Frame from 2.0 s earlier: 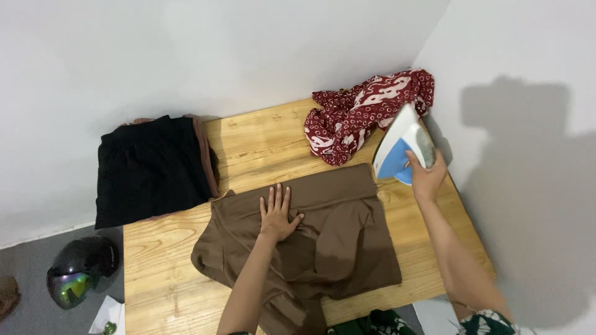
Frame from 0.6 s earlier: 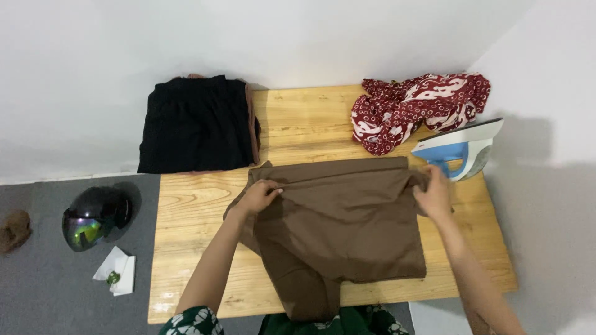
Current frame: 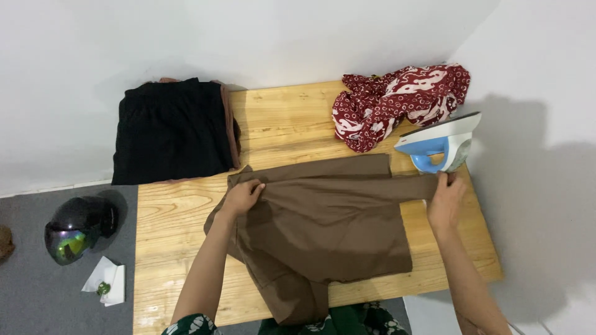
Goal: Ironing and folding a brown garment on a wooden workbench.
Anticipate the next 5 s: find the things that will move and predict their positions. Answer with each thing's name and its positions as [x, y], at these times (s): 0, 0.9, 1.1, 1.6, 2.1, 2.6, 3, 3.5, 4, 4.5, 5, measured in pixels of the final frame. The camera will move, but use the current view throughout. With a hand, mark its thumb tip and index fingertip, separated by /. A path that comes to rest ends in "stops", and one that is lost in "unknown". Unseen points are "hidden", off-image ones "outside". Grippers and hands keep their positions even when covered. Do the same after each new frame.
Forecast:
white and blue iron: [441, 145] [441, 145] [441, 145] [441, 145] [441, 145] [441, 145] [459, 117] [363, 190] [424, 184] [304, 199] [335, 214]
left hand: [264, 185]/[261, 184] [273, 183]/[274, 178] [301, 196]/[299, 185] [320, 228]/[338, 205] [322, 208]/[324, 182] [320, 210]/[321, 183] [320, 208]/[320, 181] [283, 189]/[281, 166] [260, 191]/[253, 189] [247, 198]/[243, 180] [247, 194]/[241, 177]
right hand: [437, 179]/[441, 178] [459, 165]/[457, 171] [459, 173]/[456, 171] [418, 221]/[421, 206] [442, 205]/[446, 199] [440, 165]/[467, 148] [457, 134]/[471, 128] [363, 197]/[379, 177] [416, 182]/[435, 163] [290, 208]/[303, 184] [320, 219]/[338, 200]

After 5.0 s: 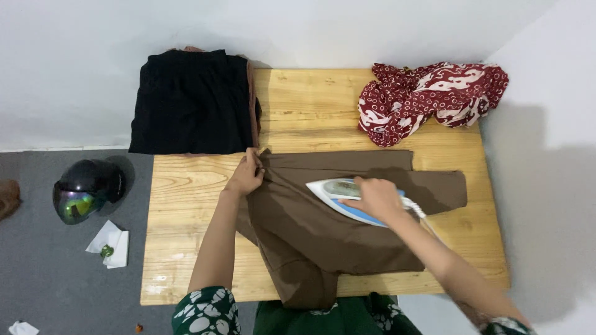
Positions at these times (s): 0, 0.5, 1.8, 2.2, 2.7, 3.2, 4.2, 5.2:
white and blue iron: [352, 199] [381, 204] [463, 202] [486, 172] [497, 135] [490, 142] stops
brown long-sleeved garment: [331, 217] [331, 217] [331, 217] [331, 217] [331, 217] [321, 200] [320, 203] [322, 205]
left hand: [261, 170]/[257, 152] [262, 169]/[267, 165] [328, 183]/[324, 158] [325, 183]/[321, 158] [331, 182]/[331, 156] [352, 193]/[350, 166] [304, 187]/[312, 175] [309, 195]/[309, 180]
right hand: [338, 203]/[357, 186] [375, 216]/[388, 191] [456, 185]/[479, 193] [497, 161]/[507, 173] [504, 152]/[513, 151] [420, 180]/[442, 186] [372, 205]/[367, 185] [350, 193]/[346, 184]

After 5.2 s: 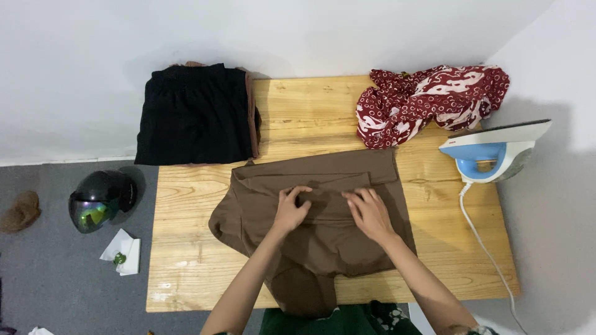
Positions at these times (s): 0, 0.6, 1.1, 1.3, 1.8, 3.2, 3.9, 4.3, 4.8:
white and blue iron: [493, 152] [493, 152] [489, 146] [442, 153] [326, 210] [456, 152] [467, 165] stops
left hand: [309, 205]/[308, 190] [317, 205]/[319, 183] [295, 200]/[290, 176] [275, 195]/[269, 174] [275, 197]/[260, 177] [342, 195]/[332, 167] [248, 182]/[224, 172] [255, 190]/[243, 185] [252, 183]/[247, 175]
right hand: [350, 202]/[345, 193] [367, 192]/[382, 172] [491, 157]/[517, 156] [441, 160]/[464, 155] [313, 199]/[331, 189] [449, 161]/[477, 164] [380, 153]/[394, 136] [382, 114]/[395, 108] [380, 174]/[371, 156]

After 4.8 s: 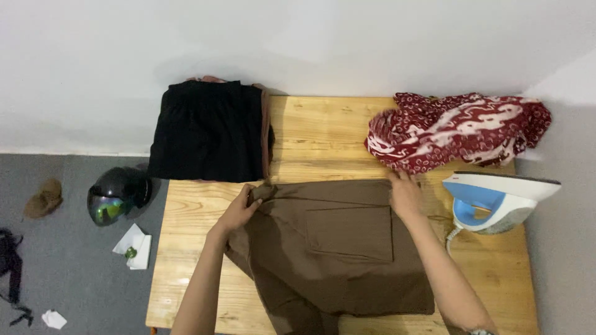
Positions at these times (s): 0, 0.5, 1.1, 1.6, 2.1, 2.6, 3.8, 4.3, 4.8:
white and blue iron: [496, 201] [496, 201] [496, 201] [496, 201] [496, 201] [496, 201] [424, 201] [307, 235] [397, 239]
brown long-sleeved garment: [335, 249] [341, 217] [340, 205] [345, 207] [343, 210] [340, 215] [340, 204] stops
left hand: [261, 200]/[256, 191] [278, 164]/[266, 144] [262, 208]/[257, 207] [287, 240]/[291, 243] [331, 330]/[313, 278] [304, 284]/[313, 298] [277, 237]/[257, 229] [271, 238]/[252, 232] [290, 224]/[281, 205]
right hand: [396, 198]/[387, 178] [407, 157]/[415, 131] [339, 223]/[334, 201] [336, 286]/[323, 271] [326, 255]/[320, 243] [379, 259]/[363, 243] [424, 208]/[448, 196] [290, 239]/[308, 220] [382, 238]/[402, 218]

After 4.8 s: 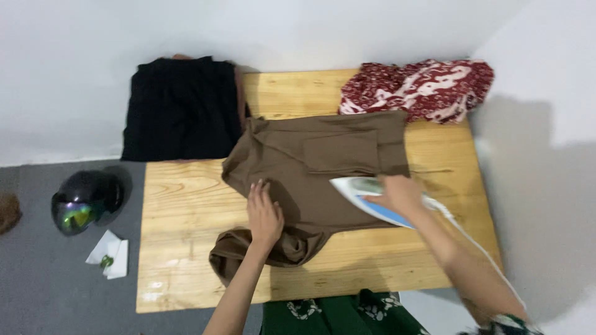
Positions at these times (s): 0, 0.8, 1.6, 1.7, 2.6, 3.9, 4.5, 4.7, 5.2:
white and blue iron: [377, 200] [410, 196] [465, 147] [457, 149] [453, 169] stops
brown long-sleeved garment: [321, 174] [321, 174] [321, 174] [321, 174] [322, 180] [323, 165] [319, 167] [316, 167] [310, 164]
left hand: [275, 202]/[264, 184] [284, 198]/[276, 176] [345, 212]/[336, 182] [341, 212]/[329, 184] [260, 228]/[258, 222] [258, 179]/[260, 173] [260, 175]/[258, 175] [272, 171]/[255, 160] [247, 181]/[236, 175]
right hand: [363, 202]/[379, 183] [398, 204]/[409, 183] [459, 155]/[476, 155] [451, 160]/[467, 160] [397, 211]/[394, 202] [281, 228]/[270, 226] [338, 122]/[343, 115] [356, 180]/[347, 155] [375, 176]/[385, 153]

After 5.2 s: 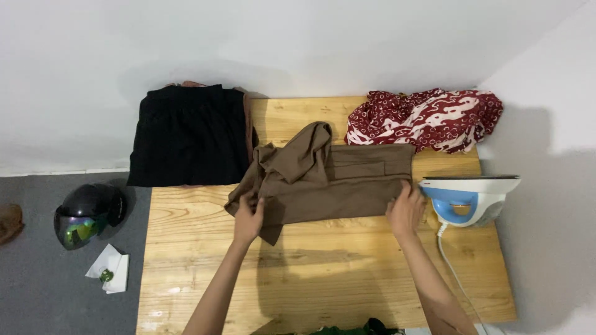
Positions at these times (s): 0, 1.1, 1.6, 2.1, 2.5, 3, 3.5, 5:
brown long-sleeved garment: [326, 186] [334, 204] [335, 209] [336, 210] [334, 208] [333, 210] [333, 208] [329, 202]
left hand: [262, 200]/[251, 193] [286, 212]/[268, 199] [296, 215]/[289, 206] [306, 199]/[297, 187] [337, 157]/[337, 155] [330, 155]/[344, 158] [301, 193]/[291, 168] [295, 186]/[287, 176]
right hand: [391, 203]/[402, 180] [406, 222]/[426, 207] [313, 202]/[311, 180] [380, 128]/[386, 125] [349, 164]/[354, 160] [355, 169]/[350, 163] [392, 163]/[398, 144] [491, 184]/[530, 186]

